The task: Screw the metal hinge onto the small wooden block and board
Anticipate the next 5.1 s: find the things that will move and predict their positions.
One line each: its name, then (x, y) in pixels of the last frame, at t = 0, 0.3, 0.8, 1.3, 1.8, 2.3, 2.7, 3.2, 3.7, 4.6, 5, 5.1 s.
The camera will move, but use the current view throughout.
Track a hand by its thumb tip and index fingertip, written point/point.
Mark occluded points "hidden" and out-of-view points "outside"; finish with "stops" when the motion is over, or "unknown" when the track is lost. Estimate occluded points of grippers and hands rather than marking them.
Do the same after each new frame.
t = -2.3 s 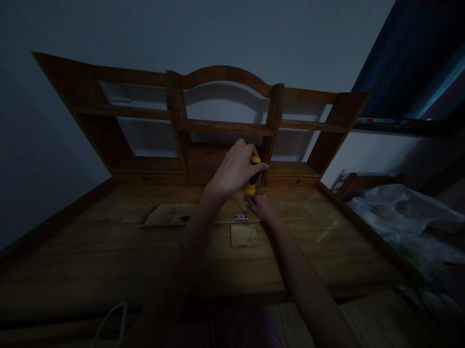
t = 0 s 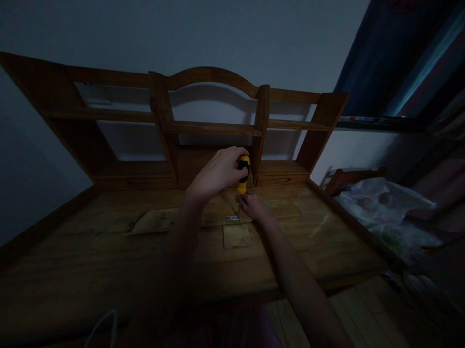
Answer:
left hand: (246, 168)/(251, 159) (255, 169)/(251, 161) (249, 168)/(253, 161) (249, 171)/(253, 152) (248, 164)/(252, 153) (254, 163)/(250, 160) (255, 165)/(252, 161) (256, 165)/(244, 164) (249, 167)/(246, 160) stops
right hand: (242, 200)/(242, 200) (248, 193)/(245, 191) (237, 228)/(240, 194) (236, 226)/(240, 202) stops

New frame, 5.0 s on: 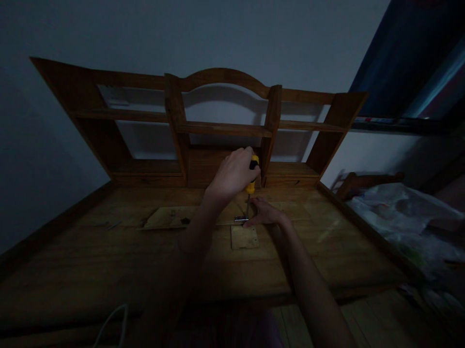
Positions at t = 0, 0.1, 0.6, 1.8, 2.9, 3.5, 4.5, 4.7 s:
left hand: (258, 167)/(255, 162) (259, 169)/(259, 162) (262, 166)/(262, 158) (263, 171)/(258, 163) (263, 168)/(256, 161) (262, 172)/(259, 160) (266, 172)/(272, 163) (264, 173)/(268, 164)

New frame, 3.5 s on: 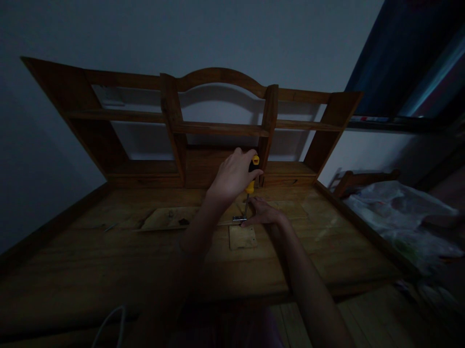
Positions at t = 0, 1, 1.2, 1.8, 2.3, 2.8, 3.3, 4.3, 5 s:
left hand: (259, 172)/(256, 160) (263, 171)/(268, 163) (260, 173)/(265, 163) (249, 173)/(263, 165) (261, 167)/(260, 165) (254, 168)/(255, 159) (251, 169)/(259, 159) (264, 170)/(262, 161) (261, 167)/(253, 161)

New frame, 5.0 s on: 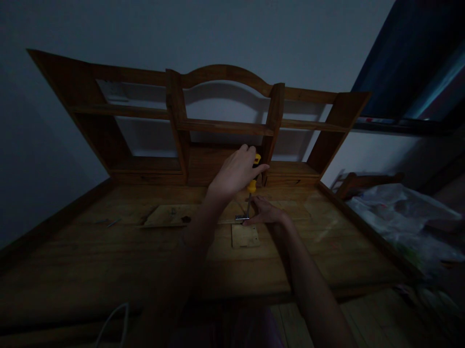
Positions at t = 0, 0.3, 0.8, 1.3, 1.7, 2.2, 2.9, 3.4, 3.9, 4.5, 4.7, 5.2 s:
left hand: (267, 166)/(258, 160) (268, 167)/(260, 163) (263, 166)/(264, 160) (262, 166)/(265, 161) (270, 168)/(265, 161) (272, 169)/(269, 160) (272, 169)/(269, 163) (270, 169)/(267, 162) (263, 170)/(263, 161) (261, 169)/(267, 149) (263, 170)/(265, 155) (263, 168)/(260, 162)

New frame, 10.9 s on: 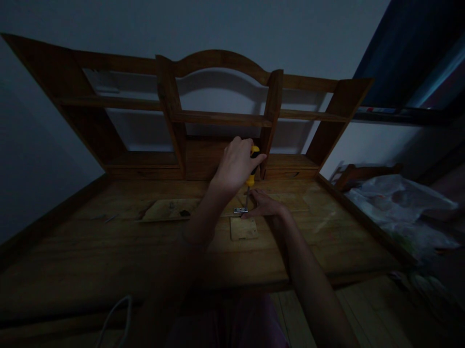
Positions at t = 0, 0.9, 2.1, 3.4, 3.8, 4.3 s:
left hand: (262, 156)/(255, 154) (257, 157)/(260, 143) (265, 155)/(260, 152) (264, 161)/(259, 154) (259, 163)/(258, 155) (260, 164)/(263, 150)

